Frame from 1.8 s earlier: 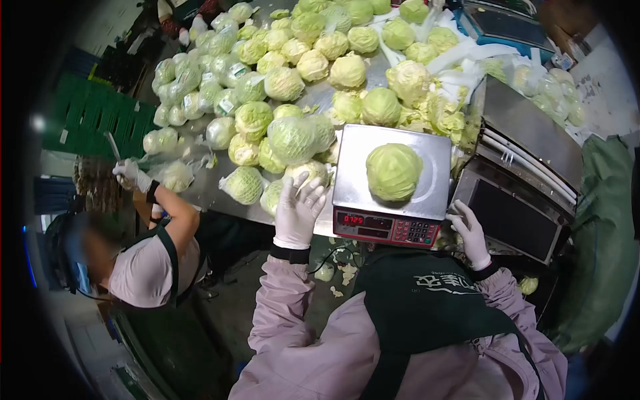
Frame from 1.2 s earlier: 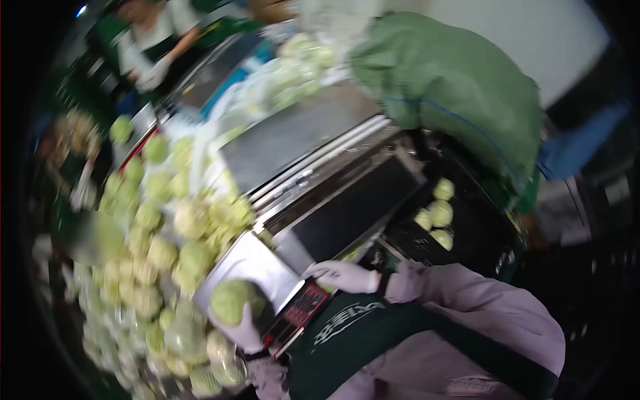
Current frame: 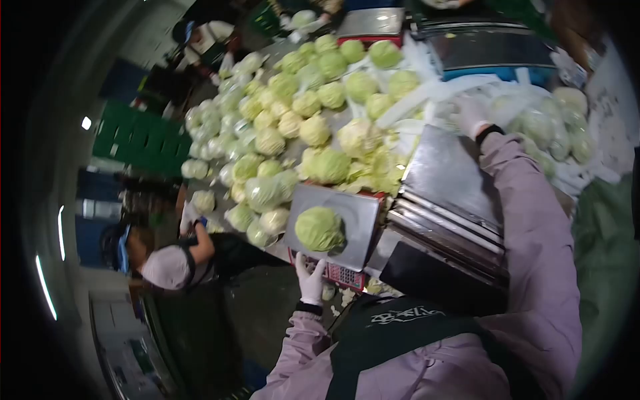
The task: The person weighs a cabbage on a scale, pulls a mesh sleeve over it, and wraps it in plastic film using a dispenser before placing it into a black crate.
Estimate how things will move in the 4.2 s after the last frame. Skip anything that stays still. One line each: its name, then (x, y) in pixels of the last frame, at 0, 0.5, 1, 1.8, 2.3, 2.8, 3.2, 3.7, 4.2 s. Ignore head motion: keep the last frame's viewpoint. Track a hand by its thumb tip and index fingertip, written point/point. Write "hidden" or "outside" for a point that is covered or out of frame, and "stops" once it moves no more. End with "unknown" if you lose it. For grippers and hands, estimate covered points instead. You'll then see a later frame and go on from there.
large green cabbage: (319, 229) (319, 229) (319, 229) (319, 229) (309, 268) (331, 305) (407, 298) (512, 220) (493, 196)
white foam mesh sleeve: (450, 92) (500, 261) (377, 311) (324, 250) (310, 277) (329, 309) (409, 296) (510, 225) (492, 199)
left hand: (321, 262)/(301, 253) (364, 261)/(367, 242) (346, 287)/(354, 283) (297, 250)/(294, 242) (285, 254)/(310, 242) (288, 273)/(302, 262) (390, 261)/(423, 271) (498, 202)/(498, 189) (449, 206)/(450, 186)
right hand: (452, 116)/(448, 103) (446, 197)/(447, 181) (364, 265)/(362, 267) (357, 237)/(350, 225) (314, 265)/(320, 261) (359, 289)/(351, 272) (442, 299)/(445, 284) (530, 233)/(519, 222) (534, 253)/(540, 233)

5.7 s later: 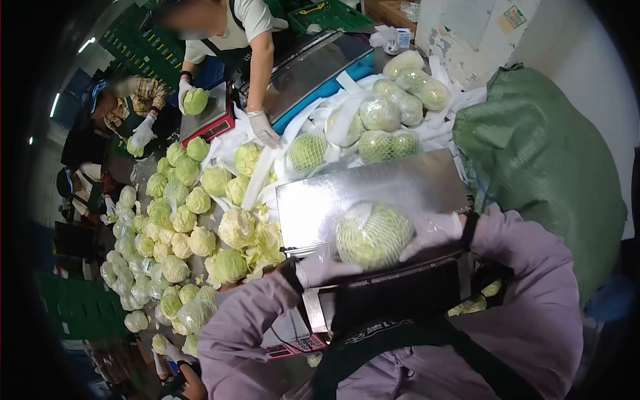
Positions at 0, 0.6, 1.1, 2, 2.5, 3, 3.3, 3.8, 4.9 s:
large green cabbage: (374, 235) (376, 328) (376, 321) (397, 347) (440, 69) (404, 82) stops
white foam mesh sleeve: (374, 235) (376, 328) (376, 321) (397, 347) (440, 69) (404, 82) stops
light green cabbage: (215, 181) (215, 181) (215, 181) (215, 181) (215, 181) (215, 181) (215, 181) (212, 177) (257, 330)
clear plastic film sheet: (378, 232) (385, 324) (378, 321) (398, 352) (441, 69) (402, 82) hidden hidden hidden
left hand: (359, 270)/(359, 241) (329, 340)/(342, 339) (343, 339)/(337, 342) (352, 330)/(382, 323) (207, 384)/(212, 378) (154, 367)/(154, 363) (187, 247)/(190, 247) (216, 171)/(196, 186) (262, 327)/(243, 313)
right hand: (398, 256)/(377, 228) (434, 324)/(426, 320) (417, 319)/(417, 322) (426, 353)/(400, 319) (464, 51)/(450, 59) (410, 71)/(419, 70) (411, 97)/(411, 92) (324, 233)/(332, 211) (334, 231)/(336, 215)

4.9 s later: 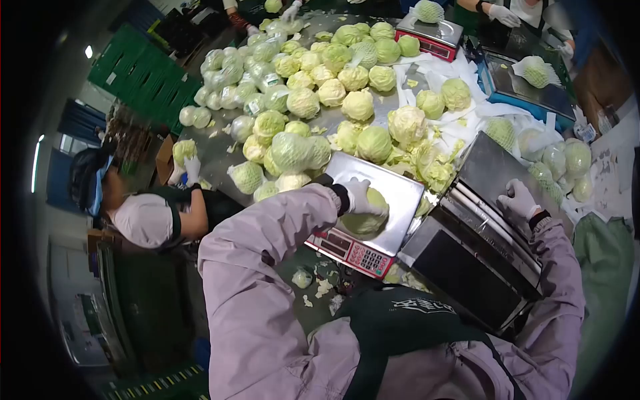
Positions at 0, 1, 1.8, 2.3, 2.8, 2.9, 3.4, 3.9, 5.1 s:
light green cabbage: (364, 212) (367, 213) (460, 208) (536, 216) (533, 211) (533, 211) (533, 211) (535, 210) (478, 299)
clear plastic film sheet: hidden hidden hidden hidden (511, 242) (511, 242) (581, 239) (530, 213) (477, 301)
left hand: (383, 214)/(363, 187) (323, 220)/(316, 208) (463, 224)/(458, 175) (541, 229)/(546, 192) (477, 214)/(497, 222) (484, 218)/(496, 225) (544, 175)/(550, 177) (511, 212)/(520, 196) (441, 285)/(440, 290)
right hand: (501, 198)/(509, 190) outside (503, 246)/(503, 223) (542, 225)/(544, 218) (539, 271)/(532, 264) (537, 269)/(532, 264) (598, 275)/(592, 264) (537, 225)/(543, 204) (486, 337)/(483, 332)

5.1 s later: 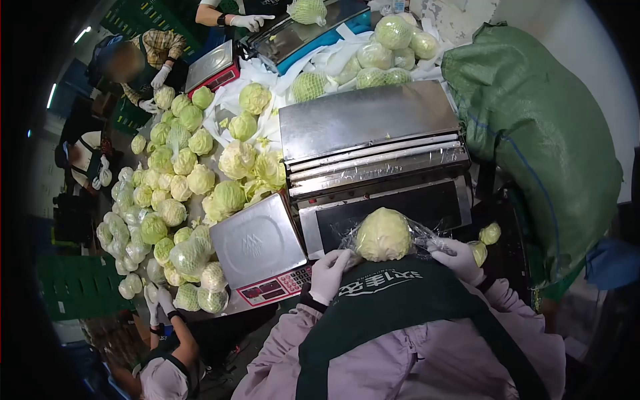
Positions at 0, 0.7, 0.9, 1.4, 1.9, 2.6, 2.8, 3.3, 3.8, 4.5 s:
light green cabbage: (383, 235) (389, 252) (385, 261) (454, 282) (512, 254) (489, 265) (490, 266) (498, 240) stops
green cabbage: (229, 196) (229, 196) (229, 196) (229, 196) (229, 196) (229, 196) (229, 196) (229, 196) (229, 196) (209, 191)
clear plastic film sheet: (388, 236) (389, 252) (386, 260) (452, 280) (507, 255) (487, 267) (488, 268) (505, 251) hidden hidden
left hand: (345, 254)/(352, 256) (380, 261)/(383, 261) (371, 242)/(383, 240) (415, 248)/(431, 254) (489, 250)/(480, 233) (438, 234)/(434, 231) (438, 228)/(434, 225) (394, 234)/(393, 230) (274, 250)/(265, 240) (201, 186)/(212, 189)
right hand: (437, 250)/(432, 248) (392, 250)/(386, 255) (379, 243)/(368, 252) (424, 243)/(416, 239) (514, 262)/(501, 247) (490, 263)/(488, 282) (484, 268)/(478, 275) (443, 258)/(445, 256) (423, 267)/(423, 266) (378, 275)/(378, 274)

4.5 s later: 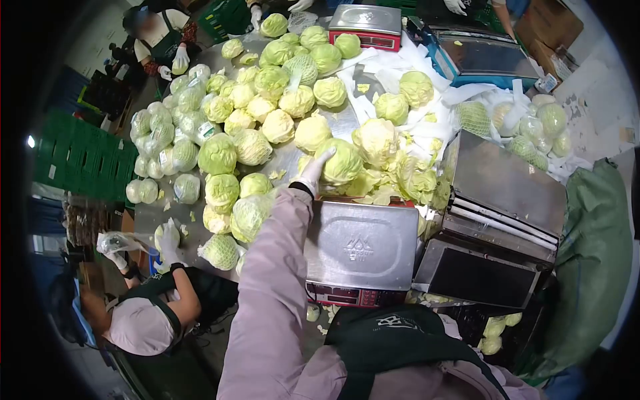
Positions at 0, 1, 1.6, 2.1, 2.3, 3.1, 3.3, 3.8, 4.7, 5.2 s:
green cabbage: (340, 161) (373, 232) (367, 242) (367, 242) (367, 242) (368, 244) (370, 241) (381, 261) (398, 262) (400, 198)
pale yellow cabbage: (312, 133) (312, 133) (314, 133) (319, 130) (320, 159) (328, 233) (326, 234) (337, 239) stops
left hand: (336, 152)/(336, 158) (372, 228)/(371, 215) (324, 135)/(294, 129) (305, 122)/(310, 124) (304, 151)/(309, 144) (333, 259)/(310, 218) (331, 257)/(309, 217) (331, 251)/(309, 231) (305, 230)/(297, 217) (311, 237)/(303, 219)
right hand: (437, 317)/(435, 316) (451, 312)/(449, 310) (438, 289)/(434, 281) (429, 289)/(427, 280) (430, 278)/(428, 268) (370, 264)/(382, 218) (372, 265)/(377, 216) (379, 283)/(386, 240) (398, 284)/(411, 238) (397, 203)/(405, 183)

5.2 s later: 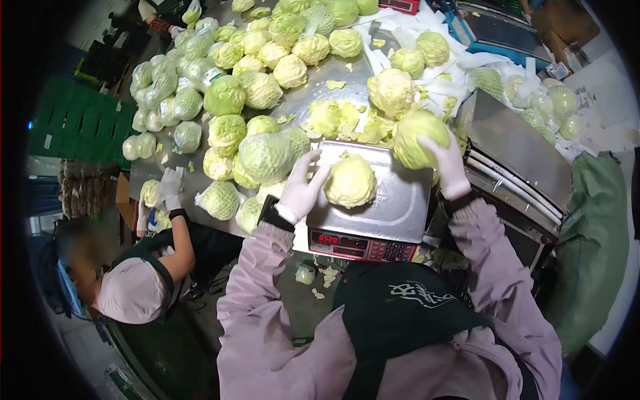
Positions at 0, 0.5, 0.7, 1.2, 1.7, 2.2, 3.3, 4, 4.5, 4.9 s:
green cabbage: (420, 139) (385, 121) (380, 125) stops
pale yellow cabbage: (350, 181) (350, 181) (350, 181) (350, 181) (349, 181) (355, 193) (408, 209) (408, 256) (373, 199) (376, 202)
white foam mesh sleeve: hidden hidden hidden (435, 78) (442, 64) (395, 76) stops
left hand: (326, 171)/(318, 154) (292, 195)/(288, 182) (292, 196)/(286, 182) (291, 218)/(283, 204) (345, 210)/(317, 161) (357, 208)/(341, 181) (409, 232)/(397, 193) (398, 276)/(416, 248) (383, 229)/(353, 189) (378, 236)/(341, 190)
right hand: (420, 140)/(426, 124) (378, 124)/(394, 98) (398, 90)/(406, 84) (429, 81)/(434, 76) (465, 108)/(451, 74) (434, 182)/(432, 149) (438, 244)/(438, 194) (419, 204)/(413, 202) (398, 208)/(391, 186) (390, 220)/(394, 182)

